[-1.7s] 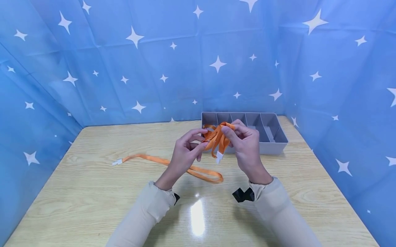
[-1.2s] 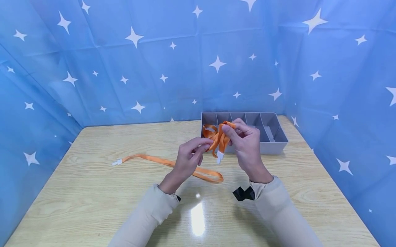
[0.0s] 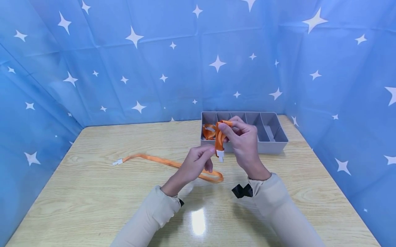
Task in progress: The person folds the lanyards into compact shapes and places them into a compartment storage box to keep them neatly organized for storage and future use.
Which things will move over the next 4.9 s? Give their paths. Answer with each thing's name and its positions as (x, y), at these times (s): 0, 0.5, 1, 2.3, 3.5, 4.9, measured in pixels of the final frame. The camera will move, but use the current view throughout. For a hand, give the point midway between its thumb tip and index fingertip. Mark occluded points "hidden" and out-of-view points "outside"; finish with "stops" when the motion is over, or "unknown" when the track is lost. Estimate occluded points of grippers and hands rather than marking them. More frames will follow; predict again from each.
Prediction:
orange lanyard with white clip: (220, 137) (220, 137) (218, 135) (214, 127) (208, 130) (207, 130)
left hand: (220, 155) (224, 155) (219, 152) (211, 137) (207, 134) (210, 135)
right hand: (224, 126) (225, 126) (230, 127) (224, 128) (209, 143) (207, 146)

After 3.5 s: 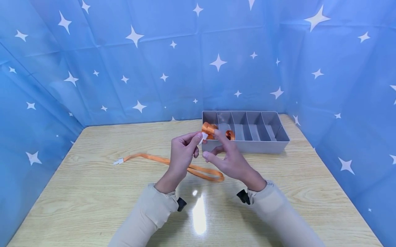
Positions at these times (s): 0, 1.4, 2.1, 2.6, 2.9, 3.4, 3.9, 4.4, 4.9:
right hand: (209, 143) (208, 146) (209, 143) (209, 142) (210, 143) (212, 143) (211, 143) (210, 143) (217, 139)

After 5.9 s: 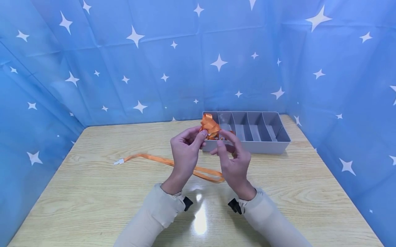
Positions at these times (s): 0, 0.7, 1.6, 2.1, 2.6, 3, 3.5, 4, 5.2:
orange lanyard with white clip: (210, 126) (216, 128) (222, 132) (226, 134) (242, 126) (247, 126) (244, 128) (243, 132) (240, 134)
left hand: (211, 129) (219, 135) (224, 138) (225, 137) (213, 133) (210, 134) stops
right hand: (225, 136) (223, 126) (225, 128) (230, 129) (247, 122) (253, 122) (255, 124) (251, 125) (248, 128)

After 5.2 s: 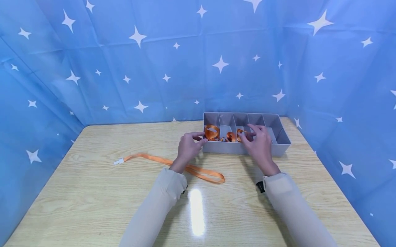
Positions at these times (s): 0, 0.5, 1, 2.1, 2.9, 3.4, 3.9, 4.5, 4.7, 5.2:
orange lanyard with white clip: (170, 163) (170, 163) (170, 163) (170, 163) (180, 164) (179, 165) (181, 165) (185, 159) (186, 156) (191, 147)
left hand: (211, 136) (209, 138) (200, 144) (185, 157) (184, 162) (183, 164) (184, 163) (185, 158) (186, 155) (191, 147)
right hand: (249, 129) (241, 132) (223, 140) (205, 158) (201, 166) (202, 172) (204, 175) (204, 175) (203, 174) (200, 169)

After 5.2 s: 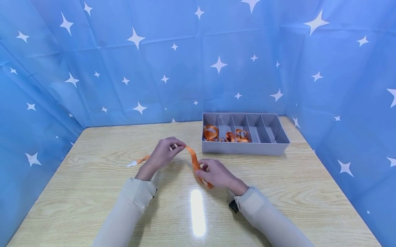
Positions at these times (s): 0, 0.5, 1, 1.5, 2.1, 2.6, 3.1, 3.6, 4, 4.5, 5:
orange lanyard with white clip: (188, 148) (192, 145) (191, 143) (191, 141) (192, 137) (195, 140) (197, 143) (200, 147) (202, 150) stops
left hand: (190, 148) (194, 144) (194, 139) (194, 137) (193, 127) (198, 124) (201, 124) (207, 129) (210, 130) (210, 131) (205, 127)
right hand: (200, 169) (200, 154) (200, 154) (199, 156) (202, 155) (203, 156) (205, 153) (207, 145) (205, 148) (202, 155) (204, 160)

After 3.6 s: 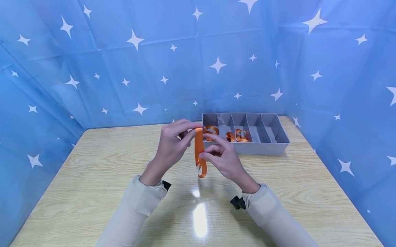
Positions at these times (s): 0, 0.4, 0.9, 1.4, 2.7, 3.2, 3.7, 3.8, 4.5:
orange lanyard with white clip: (199, 148) (201, 150) (201, 152) (199, 151) (203, 149) (209, 149) (213, 151) (213, 151) (215, 147)
left hand: (206, 129) (208, 130) (208, 131) (203, 127) (198, 125) (208, 133) (217, 143) (217, 144) (217, 150)
right hand: (206, 145) (204, 148) (201, 155) (203, 160) (206, 155) (214, 149) (220, 141) (220, 140) (220, 133)

